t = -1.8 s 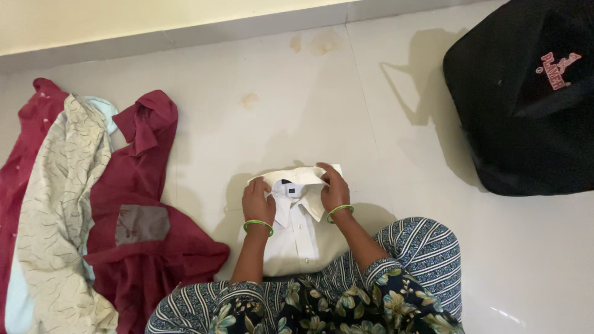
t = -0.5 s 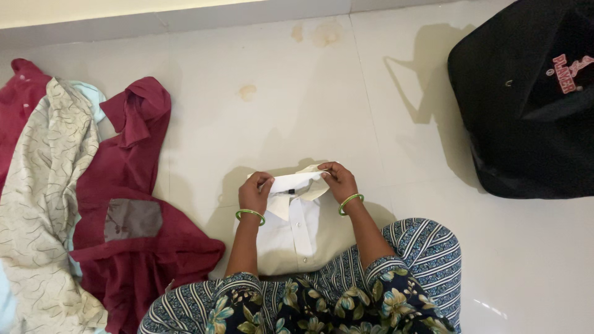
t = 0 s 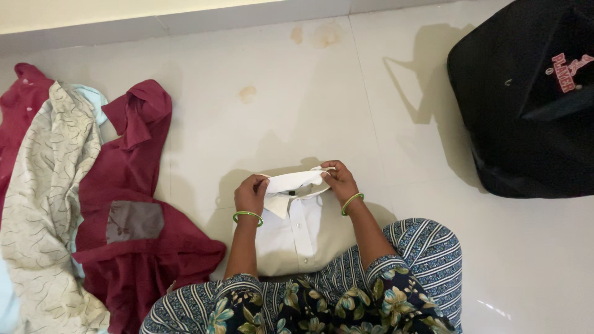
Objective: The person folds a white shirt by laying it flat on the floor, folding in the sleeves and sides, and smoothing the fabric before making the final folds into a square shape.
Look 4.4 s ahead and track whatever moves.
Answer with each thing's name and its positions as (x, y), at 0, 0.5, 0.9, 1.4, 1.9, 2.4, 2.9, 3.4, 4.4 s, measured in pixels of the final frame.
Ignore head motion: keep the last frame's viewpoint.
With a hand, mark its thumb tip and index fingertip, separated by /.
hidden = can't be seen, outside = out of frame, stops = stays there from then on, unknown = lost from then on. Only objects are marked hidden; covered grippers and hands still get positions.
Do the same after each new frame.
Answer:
left hand: (267, 180)/(265, 180) (269, 183)/(264, 186) (264, 183)/(266, 183) (261, 195)/(257, 185) (267, 189)/(266, 181) (265, 198)/(262, 183) (262, 188)/(258, 180) (268, 180)/(261, 178) (309, 185)/(306, 178)

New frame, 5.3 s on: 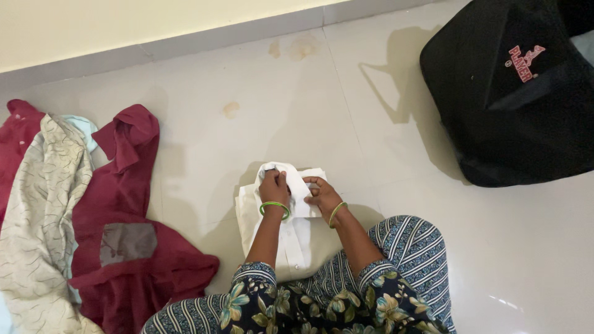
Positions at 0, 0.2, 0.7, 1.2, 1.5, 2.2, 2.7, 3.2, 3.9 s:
left hand: (284, 172)/(281, 175) (279, 177)/(277, 175) (271, 195)/(256, 187) (261, 206)/(264, 188) (258, 208)/(255, 187) (262, 209)/(269, 191) (251, 196)/(249, 187) (239, 199)/(232, 198) (240, 199)/(236, 204)
right hand: (305, 200)/(303, 182) (305, 197)/(306, 183) (300, 185)/(306, 175) (307, 193)/(296, 182) (310, 196)/(298, 183) (306, 200)/(297, 178) (322, 179)/(324, 162) (324, 172)/(329, 170) (326, 173)/(331, 172)

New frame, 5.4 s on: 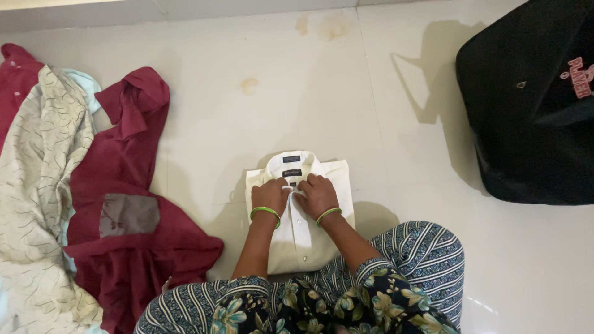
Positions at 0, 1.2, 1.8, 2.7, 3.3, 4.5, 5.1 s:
left hand: (288, 190)/(285, 186) (305, 238)/(286, 206) (247, 183)/(236, 175) (256, 169)/(251, 175) (264, 173)/(261, 171) (280, 209)/(269, 198) (304, 233)/(273, 205)
right hand: (297, 196)/(300, 189) (320, 214)/(334, 180) (346, 170)/(356, 162) (343, 159)/(350, 164) (334, 164)/(338, 161) (319, 214)/(335, 183) (313, 228)/(331, 184)

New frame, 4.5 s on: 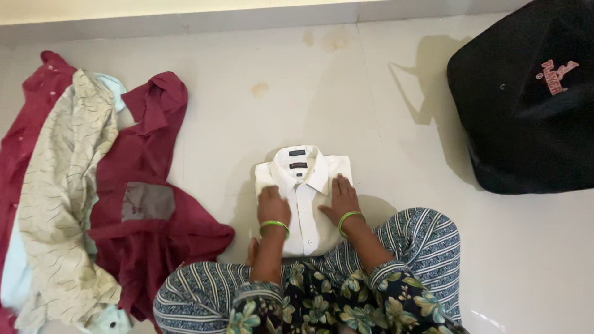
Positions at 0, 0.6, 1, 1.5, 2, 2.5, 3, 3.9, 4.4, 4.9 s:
white collared shirt: (303, 204) (304, 202) (304, 196) (307, 193) (304, 196) (305, 196) (304, 192) stops
left hand: (286, 199)/(276, 188) (308, 222)/(279, 196) (302, 214)/(276, 189) (273, 212)/(262, 211) (265, 215)/(260, 213) (268, 218)/(255, 218) (299, 215)/(277, 194) (283, 200)/(256, 188) (270, 195)/(254, 192) (274, 195)/(262, 199)
right hand: (321, 205)/(336, 177) (316, 218)/(332, 179) (314, 211)/(333, 173) (344, 200)/(363, 182) (356, 205)/(361, 191) (357, 205)/(362, 192) (323, 215)/(339, 182) (326, 202)/(345, 177) (341, 184)/(359, 173) (341, 186)/(359, 178)

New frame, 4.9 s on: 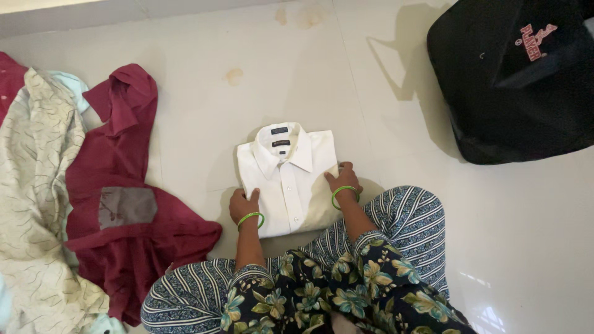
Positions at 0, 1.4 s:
white collared shirt: (289, 182) (298, 175)
left hand: (258, 191)/(247, 195) (262, 183)/(254, 171)
right hand: (326, 175)/(344, 165) (339, 160)/(344, 139)

